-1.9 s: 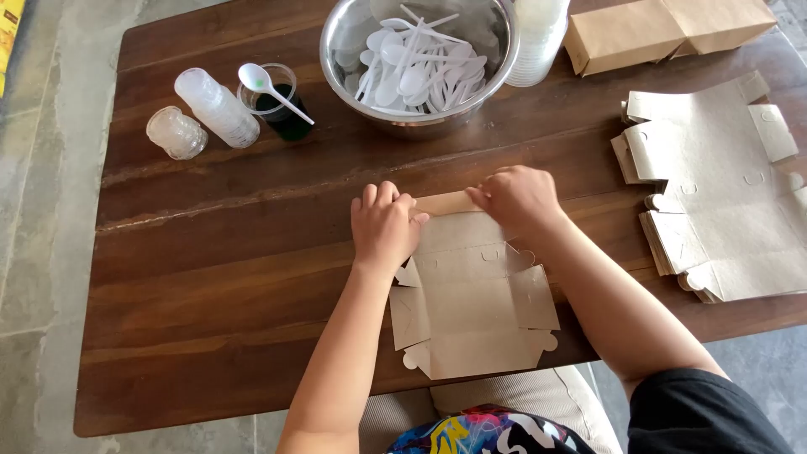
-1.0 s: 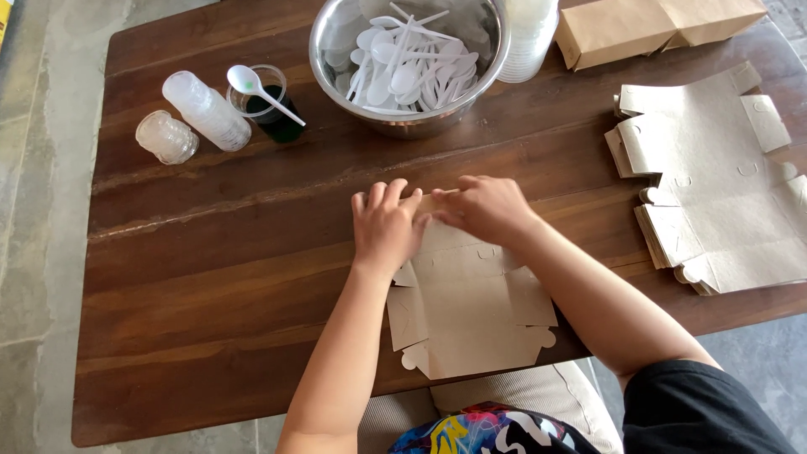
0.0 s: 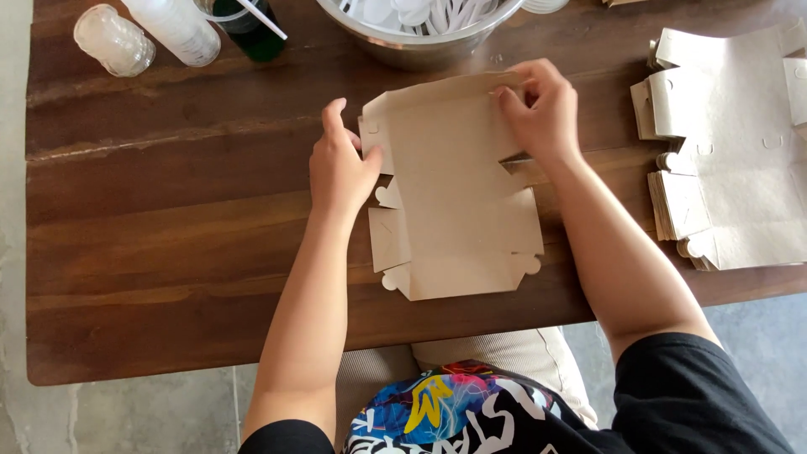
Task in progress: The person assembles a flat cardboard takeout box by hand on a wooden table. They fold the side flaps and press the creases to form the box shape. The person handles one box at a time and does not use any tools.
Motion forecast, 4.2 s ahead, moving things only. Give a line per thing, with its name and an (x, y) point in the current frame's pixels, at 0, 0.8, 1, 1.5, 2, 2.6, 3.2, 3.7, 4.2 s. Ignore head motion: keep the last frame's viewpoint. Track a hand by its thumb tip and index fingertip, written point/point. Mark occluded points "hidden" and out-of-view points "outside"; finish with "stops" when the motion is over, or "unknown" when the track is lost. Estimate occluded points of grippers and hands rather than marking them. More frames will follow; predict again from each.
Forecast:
flat brown cardboard takeout box blank: (450, 183) (442, 173) (440, 171) (439, 172) stops
left hand: (373, 150)/(342, 106) (463, 240)/(459, 201) (485, 269)/(474, 187) (474, 264)/(479, 170) (472, 241)/(471, 209) (472, 241)/(469, 211) (473, 239)/(469, 210) (466, 241)/(469, 210) (466, 240)/(469, 209)
right hand: (504, 92)/(507, 82) (497, 245)/(547, 182) (496, 247)/(532, 187) (483, 248)/(474, 226) (486, 239)/(492, 239) (485, 239)/(493, 244) (484, 245)/(493, 252) (483, 210)/(492, 221) (480, 201)/(492, 212)

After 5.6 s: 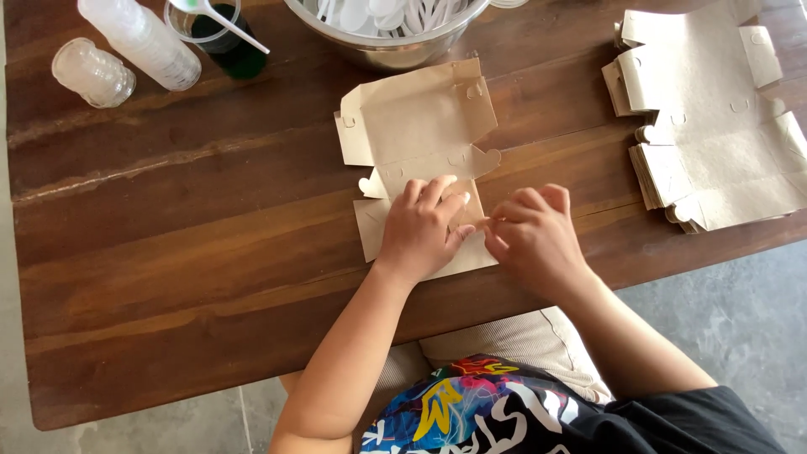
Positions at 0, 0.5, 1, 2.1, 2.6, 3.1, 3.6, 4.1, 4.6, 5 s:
left hand: (469, 226)/(465, 200) (465, 227)/(463, 200) (464, 227)/(466, 200) (464, 228)/(464, 197) (463, 229)/(463, 195) (464, 229)/(464, 194) (466, 230)/(463, 196) (469, 229)/(464, 195) (469, 229)/(465, 196) (428, 234)/(401, 193)
right hand: (486, 226)/(496, 237) (483, 223)/(494, 230) (477, 204)/(491, 214) (478, 194)/(493, 210) (478, 191)/(491, 205) (471, 184)/(486, 195) (471, 186)/(488, 200) (475, 192)/(491, 207) (479, 199)/(493, 214) (467, 201)/(460, 202)

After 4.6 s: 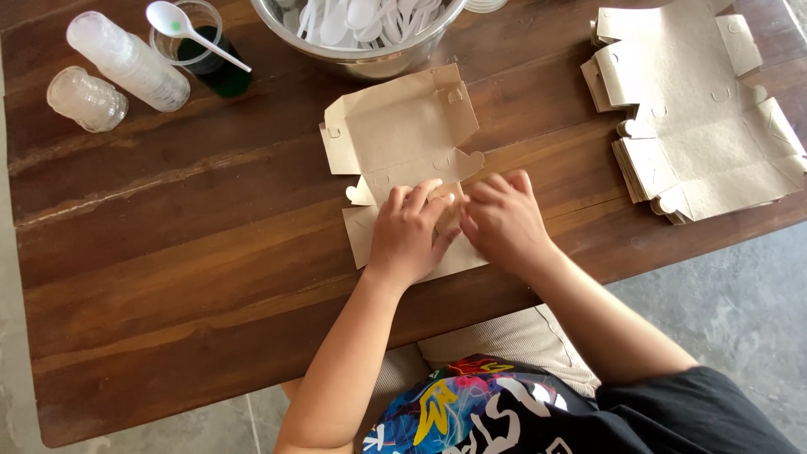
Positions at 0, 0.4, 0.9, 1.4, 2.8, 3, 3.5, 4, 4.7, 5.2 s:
left hand: (455, 232)/(449, 199) (413, 239)/(383, 201) (371, 262)/(334, 232) (406, 261)/(367, 224) (468, 243)/(461, 205) (467, 245)/(462, 204) (468, 247)/(454, 203) stops
right hand: (462, 202)/(477, 216) (451, 205)/(444, 206) (447, 210)/(442, 207) (448, 217)/(440, 208) (479, 248)/(484, 246) (472, 224)/(477, 225) (479, 247)/(493, 252) (459, 201)/(472, 209) (467, 223)/(482, 231) (480, 251)/(494, 260)

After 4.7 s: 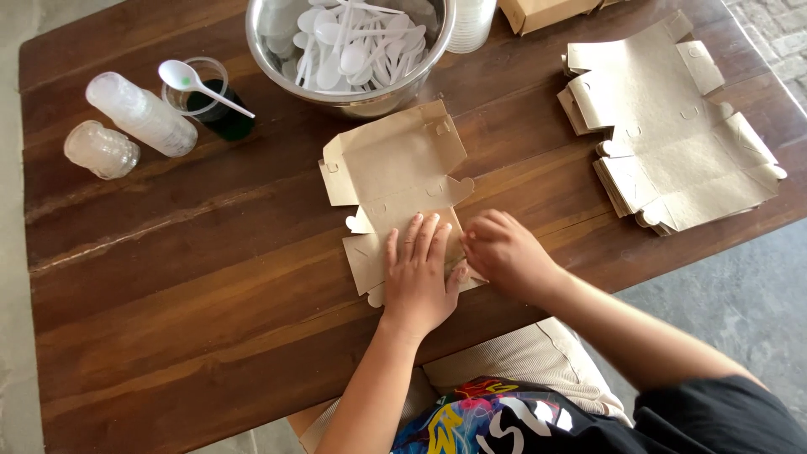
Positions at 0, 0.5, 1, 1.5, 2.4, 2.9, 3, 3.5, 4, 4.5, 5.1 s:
right hand: (462, 247)/(477, 254) (477, 273)/(491, 281) (452, 217)/(468, 225) (476, 270)/(489, 276) (462, 250)/(481, 260) (467, 258)/(474, 259) (463, 249)/(469, 248) (466, 258)/(484, 265) (457, 222)/(470, 229) (486, 278)/(499, 282) (481, 272)/(492, 275)

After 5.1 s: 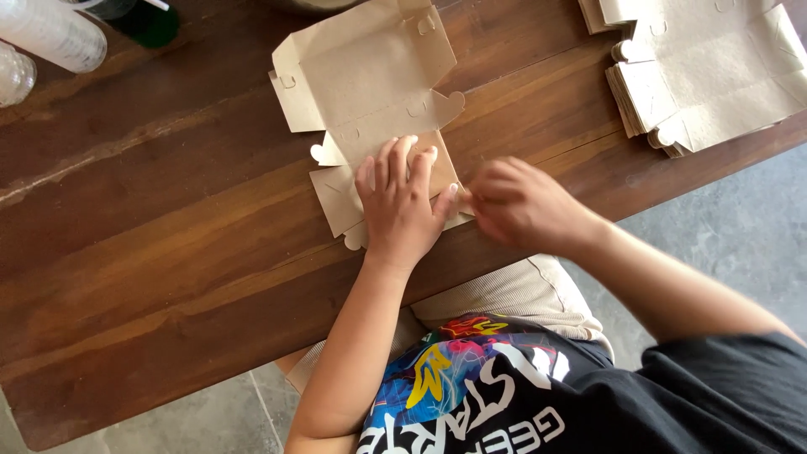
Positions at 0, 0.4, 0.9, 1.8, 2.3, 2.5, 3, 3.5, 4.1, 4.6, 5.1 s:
right hand: (472, 208)/(484, 210) (462, 185)/(476, 190) (481, 219)/(495, 220) (480, 222)/(493, 223) (459, 170)/(476, 174) (484, 218)/(495, 219) (442, 144)/(462, 149) (463, 187)/(481, 192) (483, 221)/(495, 224) (454, 165)/(470, 171) (452, 170)/(467, 172)

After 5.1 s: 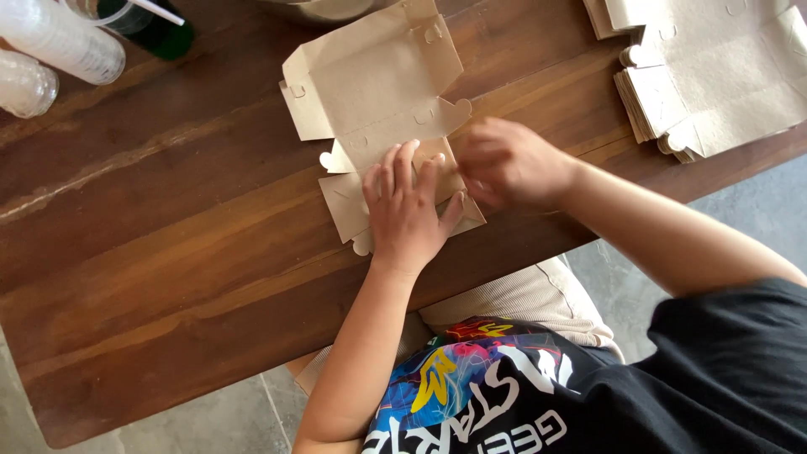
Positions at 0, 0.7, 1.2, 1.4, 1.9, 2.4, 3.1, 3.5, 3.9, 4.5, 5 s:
left hand: (458, 196)/(436, 162) (304, 246)/(300, 208) (303, 249)/(296, 212) (301, 268)/(307, 231) (300, 268)/(301, 239) (306, 269)/(310, 238) (334, 268)/(339, 223) (426, 256)/(384, 205) (428, 249)/(374, 201) (443, 265)/(385, 217) (429, 250)/(364, 177)
right hand: (459, 176)/(474, 178) (402, 249)/(369, 179) (402, 248)/(367, 182) (402, 249)/(367, 182) (402, 250)/(367, 181) (401, 250)/(368, 181) (403, 251)/(369, 182) (404, 241)/(385, 171) (401, 227)/(381, 182) (397, 204)/(375, 157) (397, 217)/(376, 157)

